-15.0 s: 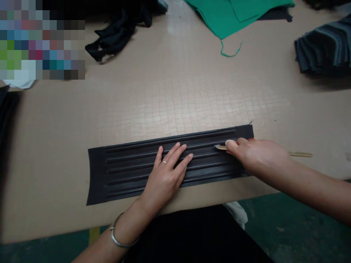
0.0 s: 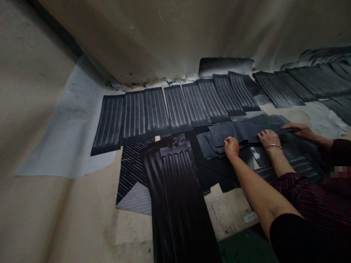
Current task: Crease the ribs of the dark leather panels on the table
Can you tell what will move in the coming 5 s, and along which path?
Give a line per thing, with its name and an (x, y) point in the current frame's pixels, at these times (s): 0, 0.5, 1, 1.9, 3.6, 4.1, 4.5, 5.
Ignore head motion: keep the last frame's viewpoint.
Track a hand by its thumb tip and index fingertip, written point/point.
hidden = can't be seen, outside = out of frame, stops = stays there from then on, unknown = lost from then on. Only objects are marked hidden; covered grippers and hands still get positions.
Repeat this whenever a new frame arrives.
stack of dark ribbed leather panels: (178, 201) (178, 201) (178, 201) (179, 212) hidden hidden hidden hidden
right hand: (223, 139)/(226, 138) (221, 139)/(225, 137) (228, 216)/(226, 215) (194, 202)/(193, 198) unknown

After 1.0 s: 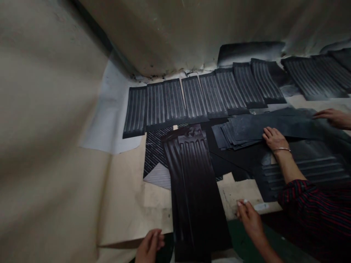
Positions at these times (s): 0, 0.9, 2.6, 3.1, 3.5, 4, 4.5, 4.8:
left hand: (162, 224)/(162, 227) (175, 182)/(182, 187) unknown
right hand: (236, 199)/(235, 199) (206, 184)/(205, 182) unknown

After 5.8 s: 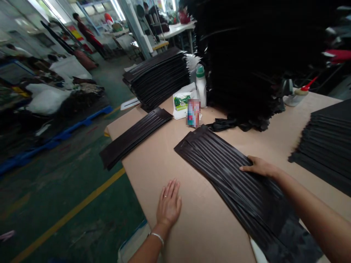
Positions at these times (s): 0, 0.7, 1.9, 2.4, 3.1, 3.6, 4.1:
stack of dark ribbed leather panels: (239, 183) (238, 175) stops
left hand: (179, 198)/(179, 184) (179, 197)/(180, 183) (186, 212)/(194, 204) (187, 211)/(195, 203) (184, 224)/(192, 215) (181, 219)/(189, 217) (194, 203)/(202, 202)
right hand: (240, 168)/(243, 162) (189, 251)/(189, 234) (212, 224)/(215, 223) (211, 219)/(218, 218) (226, 188)/(235, 181) (224, 194)/(222, 184) (203, 236)/(210, 226)

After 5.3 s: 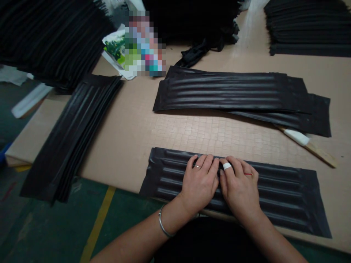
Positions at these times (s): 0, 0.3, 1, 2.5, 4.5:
dark leather panel with rounded ribs: (233, 188) (235, 186) (229, 187) (236, 187) (224, 186)
left hand: (216, 173)/(218, 160) (218, 175)/(218, 161) (170, 168)/(178, 157) (223, 172)/(228, 162) (173, 174)/(173, 156)
right hand: (223, 171)/(221, 161) (222, 170)/(222, 162) (189, 168)/(184, 158) (241, 171)/(239, 163) unknown

